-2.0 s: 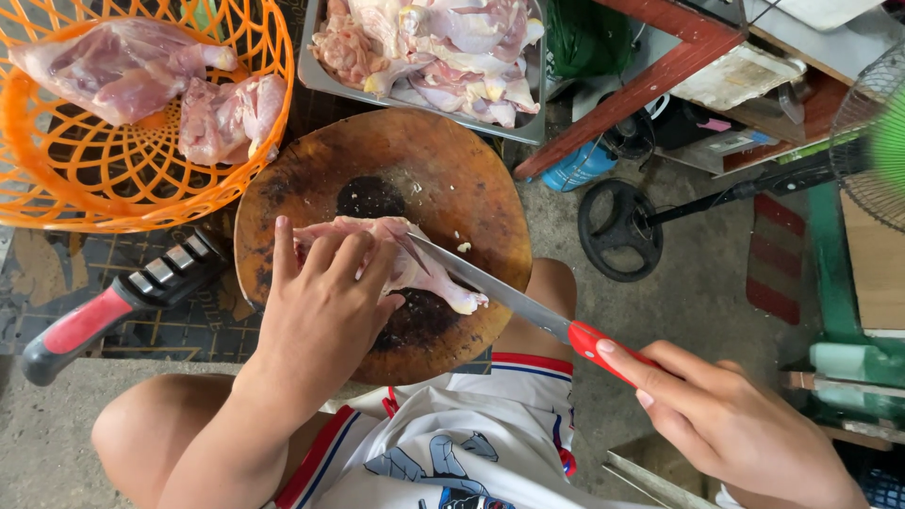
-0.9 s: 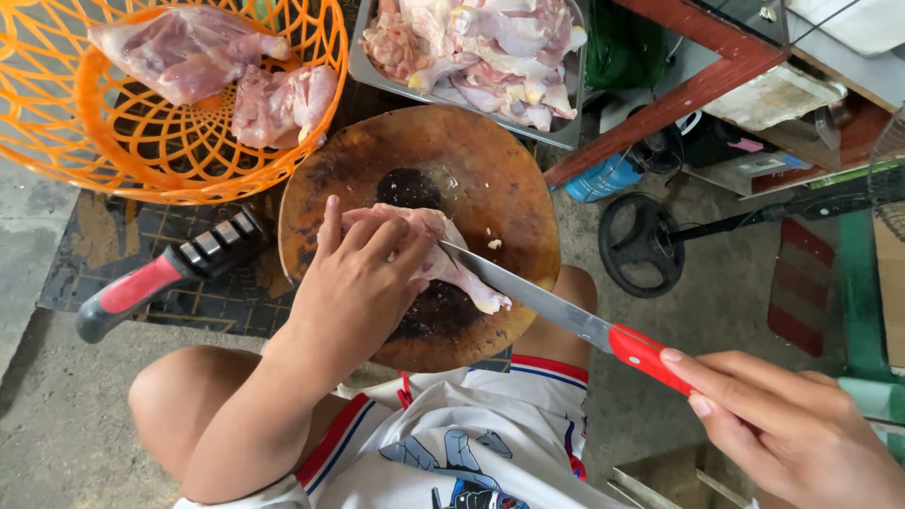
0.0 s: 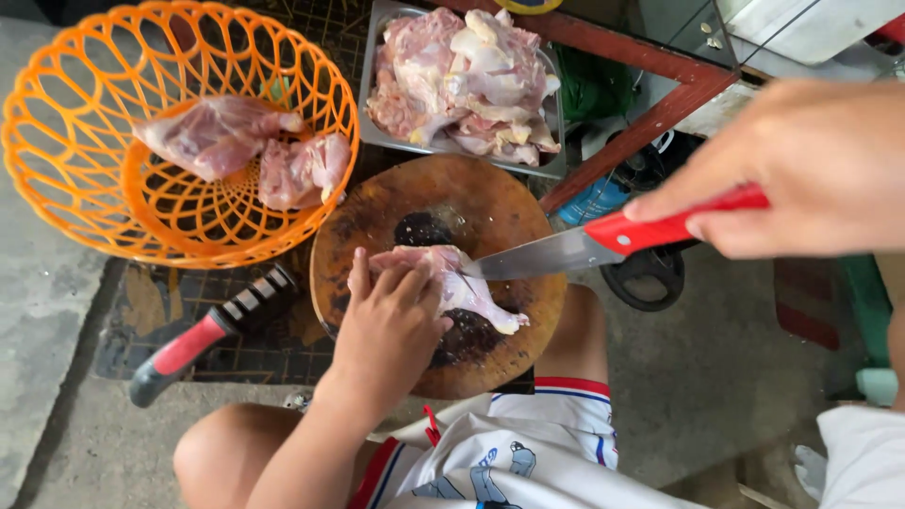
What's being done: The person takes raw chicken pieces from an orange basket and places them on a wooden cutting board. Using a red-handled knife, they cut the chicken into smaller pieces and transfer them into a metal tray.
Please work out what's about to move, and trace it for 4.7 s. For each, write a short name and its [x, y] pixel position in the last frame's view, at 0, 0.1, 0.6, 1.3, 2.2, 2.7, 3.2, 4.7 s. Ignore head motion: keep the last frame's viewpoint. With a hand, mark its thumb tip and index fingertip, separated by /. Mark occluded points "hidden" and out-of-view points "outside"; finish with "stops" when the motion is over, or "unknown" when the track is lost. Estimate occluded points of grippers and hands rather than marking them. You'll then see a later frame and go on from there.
red-handled knife: [587, 246] [573, 235] [593, 283] [504, 249] [536, 248] [536, 248] [536, 248] [517, 254]
raw chicken leg quarter: [436, 277] [434, 278] [429, 275] [424, 276] [425, 277] [427, 277] [431, 277] [412, 291]
left hand: [447, 327]/[440, 274] [445, 327]/[439, 275] [442, 318]/[430, 277] [439, 322]/[433, 282] [444, 320]/[439, 281] [438, 319]/[435, 284] [442, 319]/[440, 287] [368, 294]/[339, 283]
right hand: [694, 226]/[625, 219] [675, 199]/[613, 199] [702, 297]/[664, 267] [599, 252]/[584, 260] [600, 355]/[589, 344] [478, 449]/[491, 438] [443, 433]/[463, 414] [577, 281]/[570, 244]

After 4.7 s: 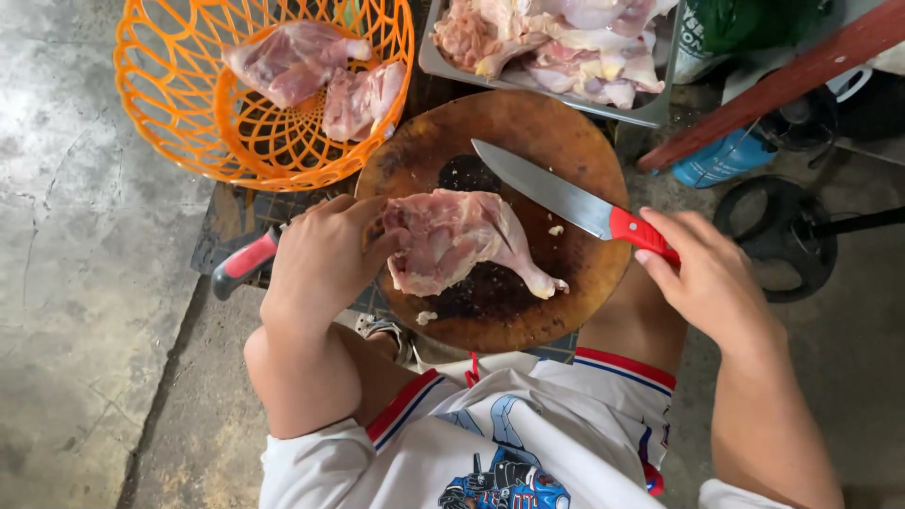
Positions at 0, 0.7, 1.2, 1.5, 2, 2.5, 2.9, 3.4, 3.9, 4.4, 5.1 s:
red-handled knife: [585, 212] [624, 247] [643, 261] [658, 264] [669, 261] [632, 262] [626, 248] [562, 271] [558, 278] [562, 274] [565, 264]
raw chicken leg quarter: [455, 238] [449, 242] [460, 231] [465, 193] [510, 157] [498, 238] [495, 251] stops
left hand: [403, 235]/[378, 219] [424, 253]/[382, 231] [432, 251]/[413, 196] [449, 199]/[448, 138] [500, 169]/[544, 158] [551, 304]/[556, 300] [449, 321]/[441, 299] [469, 299]/[456, 262] [478, 289]/[443, 225] [481, 297]/[445, 213] [492, 327]/[470, 280]
right hand: [648, 254]/[649, 209] [666, 317]/[679, 289] [695, 336]/[693, 304] [710, 351]/[710, 316] [707, 341]/[713, 314] [675, 333]/[682, 305] [671, 319]/[674, 294] [621, 348]/[611, 311] [617, 345]/[604, 313] [621, 346]/[603, 312] [623, 339]/[611, 299]

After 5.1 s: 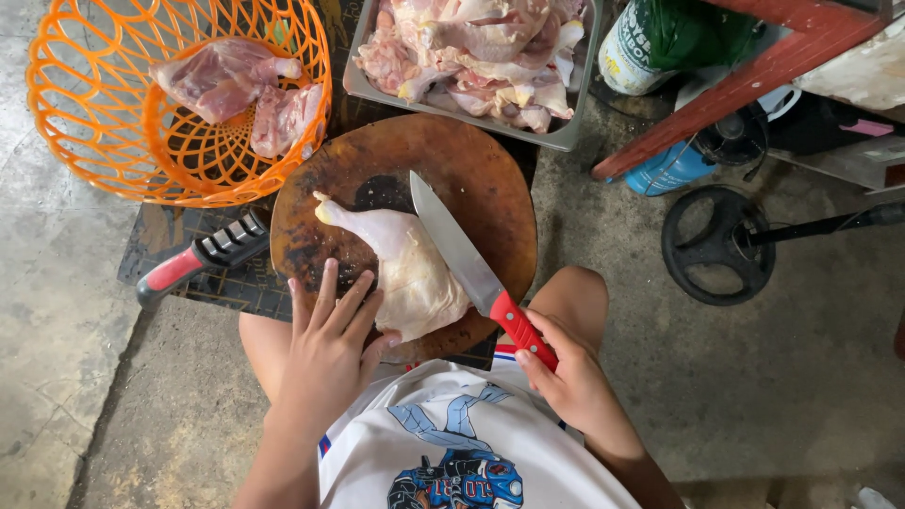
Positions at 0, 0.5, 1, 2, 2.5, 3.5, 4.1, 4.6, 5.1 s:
red-handled knife: [479, 277] [478, 280] [480, 252] [450, 237] [440, 245] [472, 316] [447, 288] [449, 313] [446, 324]
left hand: [399, 339]/[382, 293] [401, 340]/[387, 291] [425, 295]/[379, 239] [428, 287]/[393, 238] [428, 287]/[390, 239] [401, 329]/[380, 283] [404, 330]/[398, 291] stops
right hand: [521, 349]/[517, 311] [524, 353]/[521, 316] [530, 319]/[515, 269] [522, 294]/[485, 249] [503, 299]/[468, 248] [515, 401]/[503, 331] [482, 369]/[472, 306] [482, 409]/[478, 343] [475, 417]/[472, 351]

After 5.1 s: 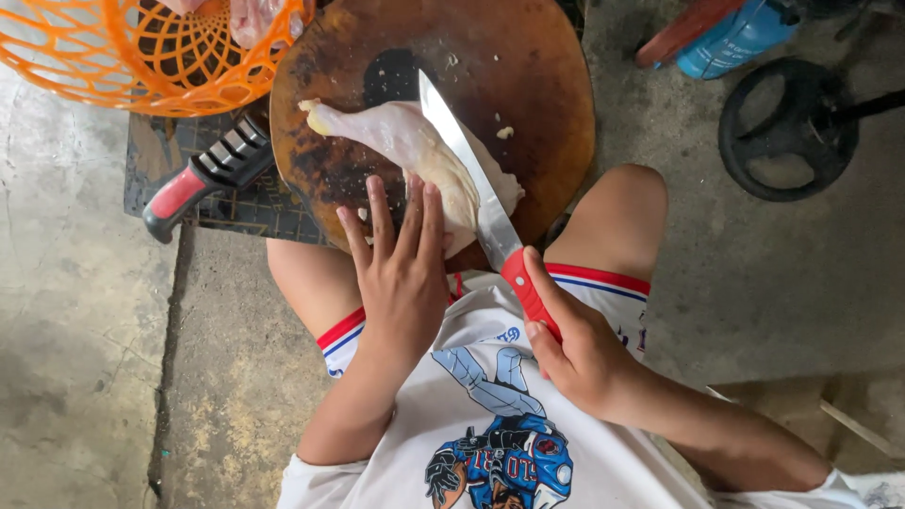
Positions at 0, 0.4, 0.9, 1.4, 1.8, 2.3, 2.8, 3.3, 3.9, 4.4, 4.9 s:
red-handled knife: [493, 226] [512, 281] [527, 308] [556, 339] [659, 302] [635, 256] [613, 230] [576, 214] [510, 191] [486, 173] [467, 143]
raw chicken leg quarter: [430, 164] [441, 164] [443, 165] [446, 164] [457, 164] [441, 167] [443, 172] [451, 168] [447, 175] [446, 176] [438, 177]
left hand: [450, 234]/[433, 188] [439, 238]/[432, 188] [413, 261]/[434, 193] [400, 267]/[430, 191] [488, 230]/[443, 184] [443, 223]/[434, 213] [419, 197]/[400, 225] [432, 162]/[395, 160] [420, 130]/[401, 138] stops
right hand: [536, 327]/[527, 255] [561, 376]/[549, 302] [585, 395]/[562, 315] [627, 423]/[593, 348] [731, 400]/[709, 320] [701, 343]/[684, 274] [677, 315]/[660, 246] [636, 299]/[616, 233] [565, 290]/[549, 215] [534, 274]/[518, 199] [513, 252]/[496, 176]

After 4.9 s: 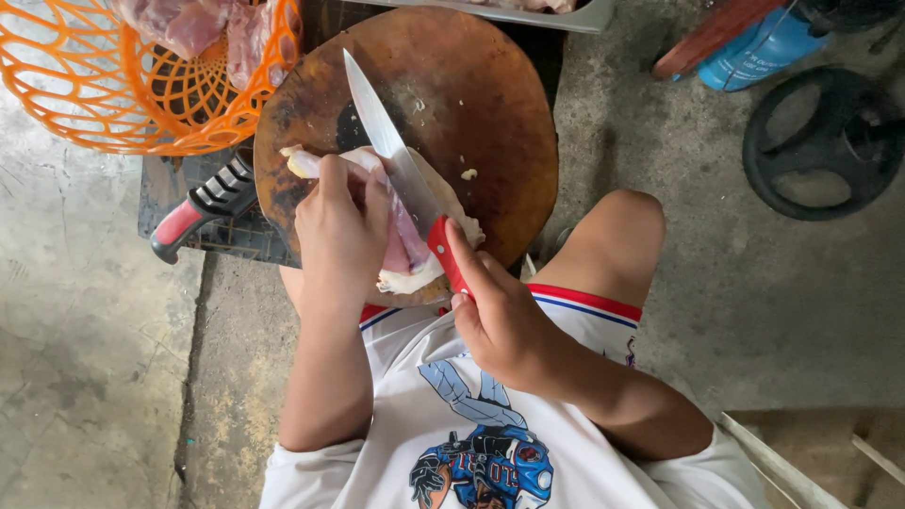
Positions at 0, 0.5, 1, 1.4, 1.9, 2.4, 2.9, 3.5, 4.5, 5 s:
red-handled knife: [417, 192] [494, 323] [537, 290] [474, 248] [428, 215] [505, 299] [520, 268] [530, 168] [480, 139] [480, 139]
raw chicken leg quarter: [399, 219] [405, 211] [411, 216] [397, 216] [395, 216] [400, 213] [401, 217] [402, 211] [405, 207] [404, 199]
left hand: [374, 177]/[363, 187] [340, 179]/[336, 184] [362, 181]/[378, 190] [360, 205]/[365, 204] [360, 206]/[364, 206] [332, 209]/[341, 205] [320, 220]/[344, 201] [406, 303]/[413, 267] [399, 303]/[400, 267] [411, 303]/[403, 266]
right hand: [462, 295]/[445, 223] [568, 416]/[539, 339] [607, 389]/[584, 314] [537, 339]/[517, 268] [489, 296]/[457, 228] [589, 383]/[549, 315] [593, 360]/[571, 293] [577, 250]/[580, 194] [607, 247]/[611, 221] [522, 255]/[520, 263]

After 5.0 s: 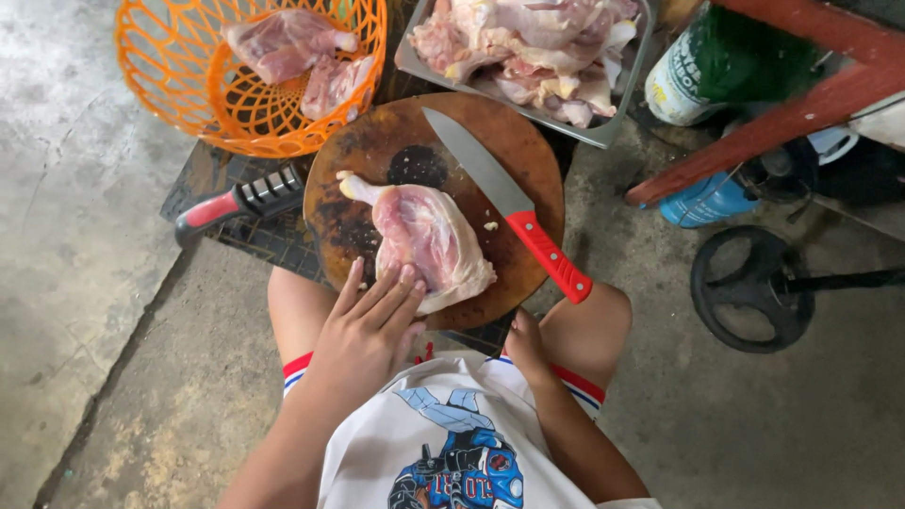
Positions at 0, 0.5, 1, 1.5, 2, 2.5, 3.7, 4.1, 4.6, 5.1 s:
raw chicken leg quarter: [426, 240] [428, 252] [422, 245] [329, 58] [302, 41] [301, 51] stops
left hand: [424, 324]/[425, 290] [417, 232]/[460, 205] [408, 243]/[430, 216] [345, 114]/[318, 90] outside [281, 92]/[245, 29] [70, 138]/[44, 92] outside outside outside
right hand: [506, 321]/[502, 328] [496, 319]/[492, 322] [493, 321]/[487, 324] [492, 317]/[487, 321] [507, 324]/[505, 325] [474, 335]/[482, 318] unknown

